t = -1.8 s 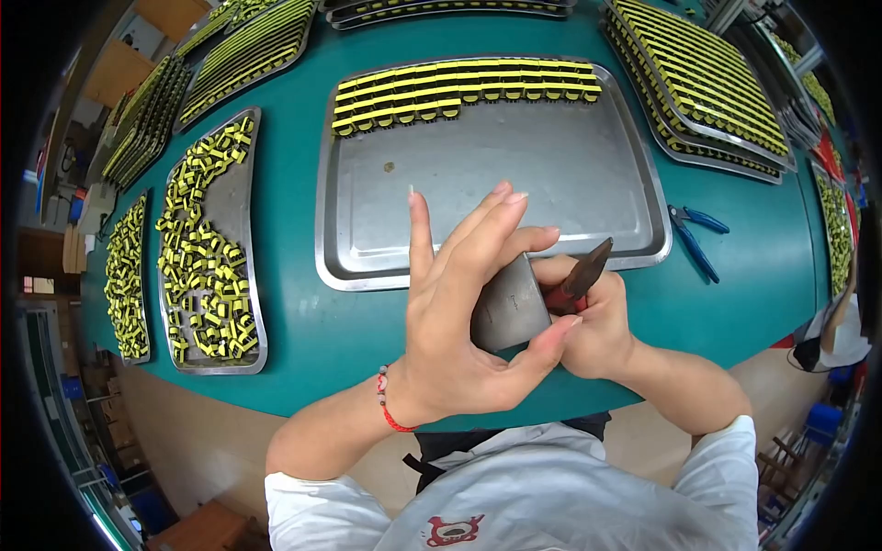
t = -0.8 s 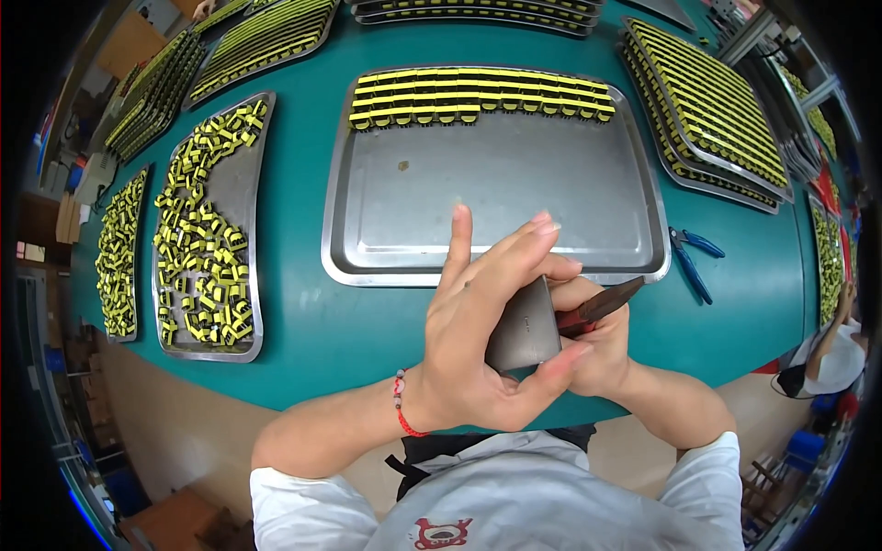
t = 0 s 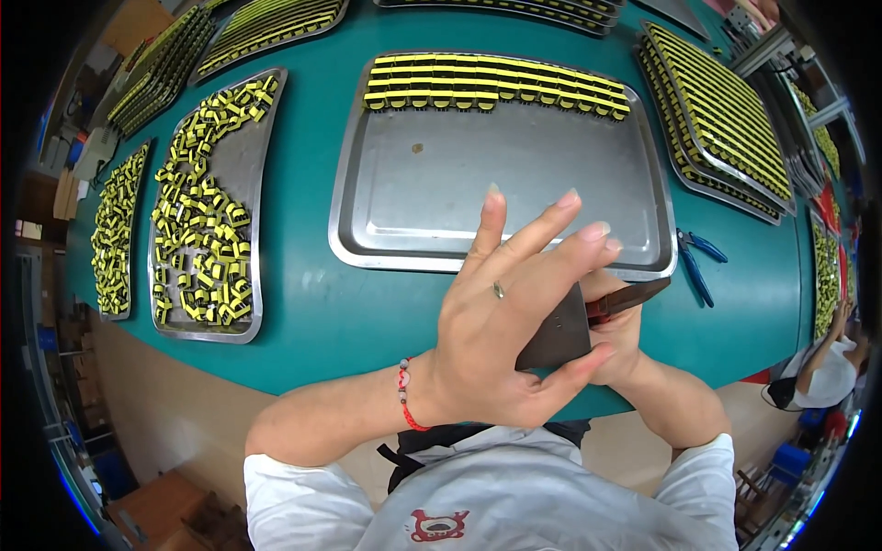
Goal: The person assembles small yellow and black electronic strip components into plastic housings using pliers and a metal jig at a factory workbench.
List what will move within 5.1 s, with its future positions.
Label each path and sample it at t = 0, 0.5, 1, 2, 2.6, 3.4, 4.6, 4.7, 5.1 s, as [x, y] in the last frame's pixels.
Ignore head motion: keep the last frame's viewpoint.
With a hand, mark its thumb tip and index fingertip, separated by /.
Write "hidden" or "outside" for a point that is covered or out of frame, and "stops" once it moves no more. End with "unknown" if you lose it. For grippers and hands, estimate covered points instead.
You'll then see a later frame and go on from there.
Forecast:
red-handled pliers: [606, 306] [608, 300] [610, 293] [591, 279] [624, 366] [567, 133] [461, 307] [443, 331] [457, 276]
dark gray metal jig plate: [557, 331] [558, 331] [555, 326] [518, 278] [511, 284] [522, 273] hidden hidden [230, 154]
small yellow and black component: hidden hidden hidden hidden [584, 308] [547, 139] [511, 104] stops
left hand: [596, 348]/[592, 220] [600, 338]/[586, 215] [596, 338]/[581, 209] [545, 253]/[573, 244] [562, 274]/[575, 275] [534, 258]/[537, 258] [239, 208]/[230, 206] [234, 216]/[230, 213] [227, 108]/[252, 105]

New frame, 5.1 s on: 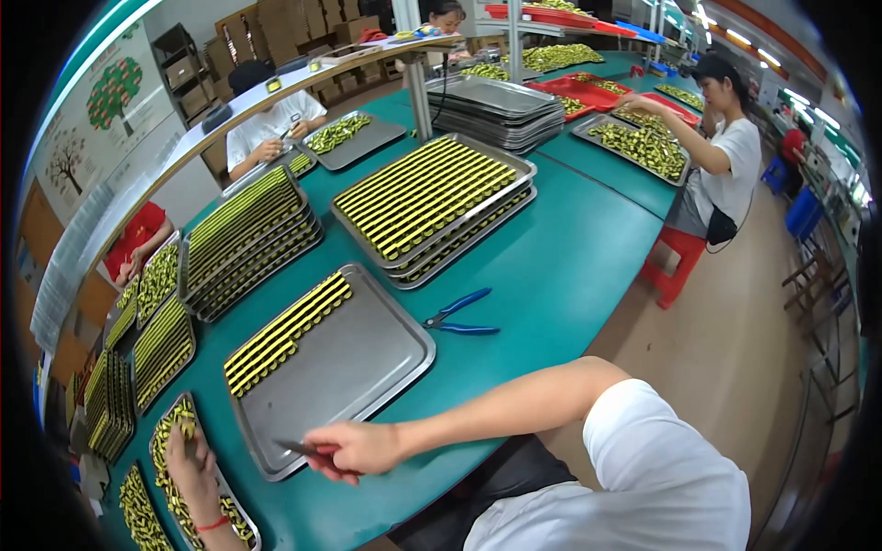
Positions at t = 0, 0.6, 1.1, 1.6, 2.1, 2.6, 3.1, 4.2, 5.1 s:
red-handled pliers: [311, 452] [323, 405] [344, 436] [356, 440] [361, 442] [356, 437] stops
dark gray metal jig plate: [192, 449] [237, 446] [287, 439] [297, 440] [304, 449] [299, 443] [294, 441] [301, 439] [302, 435]
small yellow and black component: [187, 428] [275, 380] [295, 421] [308, 415] stops
left hand: [175, 426]/[186, 420] [279, 378]/[287, 388] [309, 421]/[289, 411] [317, 419]/[297, 401] [322, 422]/[304, 404] [324, 419]/[301, 404] [322, 413]/[297, 410] [321, 422]/[303, 405] [324, 416]/[307, 404]
right hand: [341, 467]/[320, 470] [349, 433]/[318, 421] [371, 462]/[341, 453] [388, 459]/[354, 464] [389, 460]/[362, 464] [389, 457]/[359, 464] [387, 458]/[359, 470] [385, 459]/[363, 465] [389, 455]/[365, 464]

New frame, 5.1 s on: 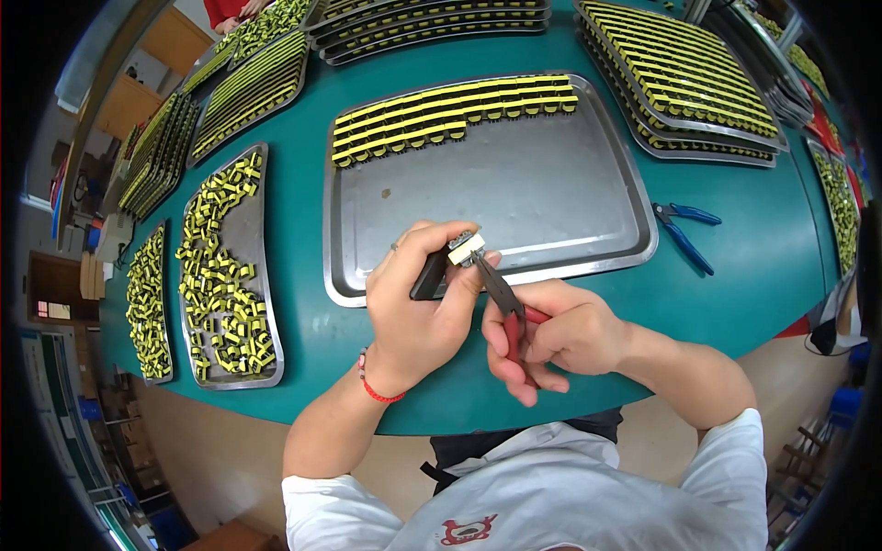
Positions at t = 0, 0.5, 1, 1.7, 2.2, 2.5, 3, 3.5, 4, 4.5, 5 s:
red-handled pliers: [511, 309] [507, 316] [556, 275] [552, 301] [550, 304] [551, 297] [540, 309] [565, 263] [546, 271] [532, 293] [586, 256]
dark gray metal jig plate: [430, 274] [424, 276] [433, 278] [462, 301] [454, 300] [457, 304] [466, 295] [467, 292] [466, 286] [468, 294] [462, 279]
small yellow and black component: [466, 249] [463, 248] [469, 251] [508, 279] [488, 300] [491, 297] [484, 303] [474, 277] [468, 280] [479, 280] hidden
left hand: [477, 258]/[466, 232] [484, 253]/[459, 233] [493, 257]/[473, 241] [525, 296]/[509, 263] [373, 283]/[510, 226] [388, 293]/[519, 232] [418, 267]/[521, 232] [452, 237]/[503, 210] [471, 255]/[489, 212] [450, 226]/[505, 222] [480, 242]/[487, 209]
right hand: [545, 362]/[504, 357] [549, 371]/[493, 362] [536, 327]/[520, 306] [508, 302]/[530, 266] [493, 326]/[496, 278] [495, 326]/[497, 279] [485, 325]/[490, 285] [520, 267]/[512, 234] [506, 285]/[502, 259] [507, 290]/[491, 267] [538, 261]/[524, 213]

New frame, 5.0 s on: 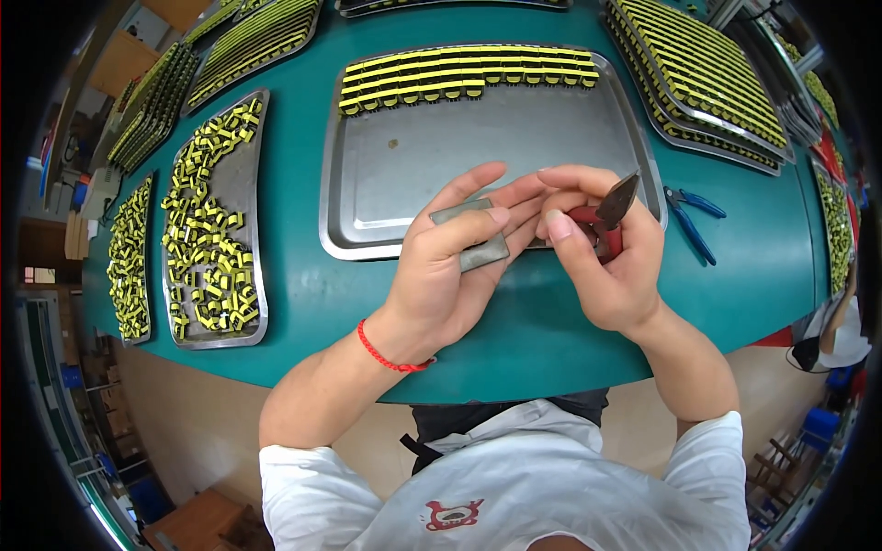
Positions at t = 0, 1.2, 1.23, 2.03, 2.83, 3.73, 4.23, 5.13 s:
red-handled pliers: [606, 222] [574, 229] [576, 228] [592, 239] [593, 247] [582, 233] [581, 212] [555, 244]
dark gray metal jig plate: [471, 236] [503, 250] [504, 246] [522, 275] [524, 280] [522, 273] [545, 264] [534, 322]
left hand: [497, 195]/[502, 166] [541, 283]/[528, 153] [545, 281]/[524, 151] [569, 292]/[538, 196] [571, 294]/[542, 201] [574, 289]/[534, 194] [549, 285]/[545, 178] [592, 376]/[543, 253]
right hand: [556, 222]/[545, 172] [513, 270]/[508, 219] [517, 269]/[512, 217] [524, 287]/[514, 242] [526, 285]/[516, 247] [527, 284]/[509, 241] [533, 278]/[509, 217] [544, 327]/[519, 286]

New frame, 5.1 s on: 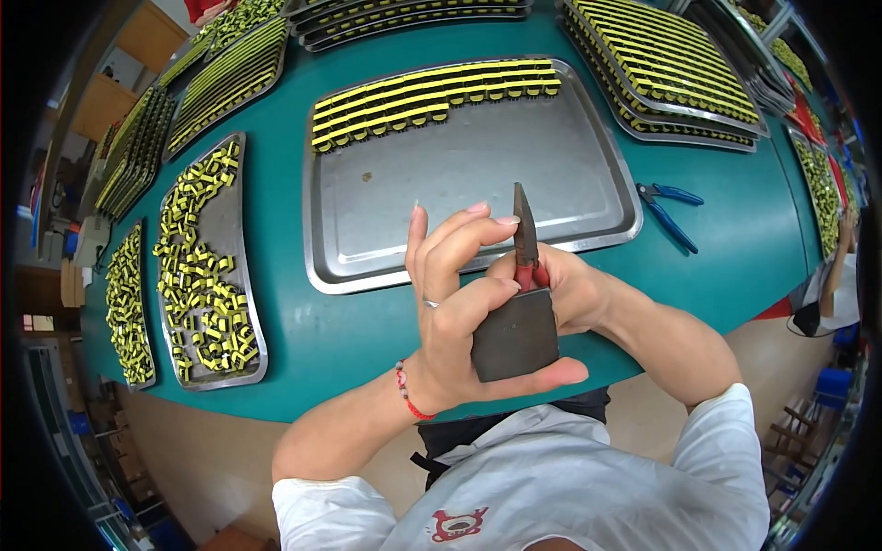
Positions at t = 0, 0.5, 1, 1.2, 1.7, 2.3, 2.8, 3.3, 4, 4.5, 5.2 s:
red-handled pliers: [528, 259] [525, 254] [527, 256] [529, 255] [534, 238] [532, 264] [576, 309] [536, 295] [507, 317] [508, 305] [504, 304]
dark gray metal jig plate: [514, 336] [509, 327] [508, 328] [506, 326] [490, 293] [474, 246] [442, 259] [411, 272] [416, 297] [417, 285] [415, 284]
small yellow and black component: hidden hidden hidden hidden hidden [480, 264] [509, 263] [447, 229] [460, 254] [461, 248] [462, 247]
left hand: [580, 379]/[512, 272] [574, 370]/[508, 270] [574, 365]/[509, 272] [568, 365]/[506, 267] [540, 330]/[502, 222] [455, 246]/[500, 225] [481, 258]/[496, 223] [470, 242]/[446, 200] [464, 253]/[467, 218] [462, 255]/[463, 217] [477, 254]/[458, 222]
right hand: [524, 339]/[498, 302] [531, 332]/[481, 292] [536, 333]/[478, 289] [534, 332]/[479, 289] [508, 297]/[469, 256] [483, 290]/[489, 254] [502, 287]/[529, 253] [547, 335]/[514, 303] [533, 356]/[490, 350] [536, 350]/[500, 344] [540, 351]/[500, 346]

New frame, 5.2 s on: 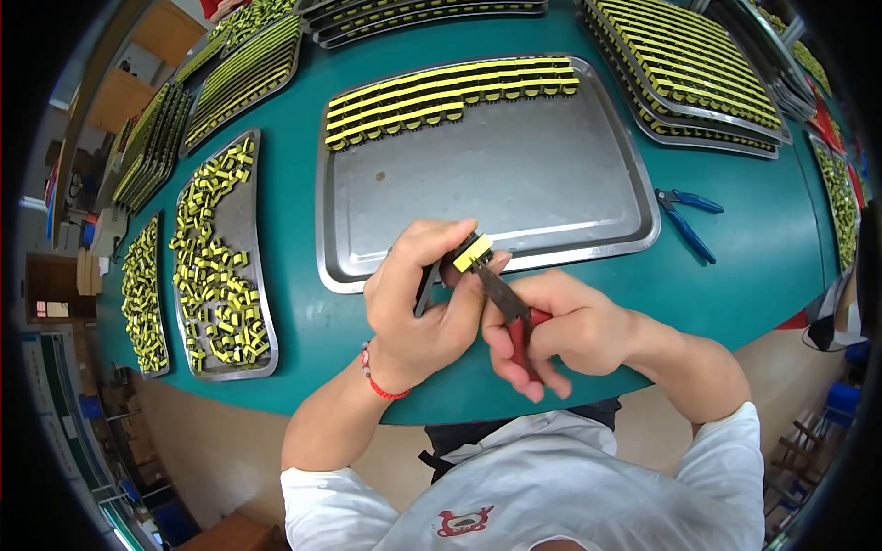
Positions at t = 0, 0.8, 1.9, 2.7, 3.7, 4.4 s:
red-handled pliers: [514, 311] [505, 309] [550, 290] [515, 301] [522, 300] [545, 266]
dark gray metal jig plate: [425, 288] [435, 265] [423, 250] [441, 270] [432, 271] [459, 271]
small yellow and black component: [473, 252] [476, 239] [457, 217] [478, 235] [473, 237] [495, 244]
left hand: [489, 259]/[469, 227] [487, 252]/[469, 214] [483, 232]/[460, 201] [491, 249]/[483, 213] [478, 247]/[474, 211] [509, 257]/[501, 234]
right hand: [548, 360]/[508, 353] [536, 360]/[492, 352] [563, 328]/[525, 310] [539, 349]/[506, 341] [551, 353]/[510, 343] [504, 275]/[519, 238]

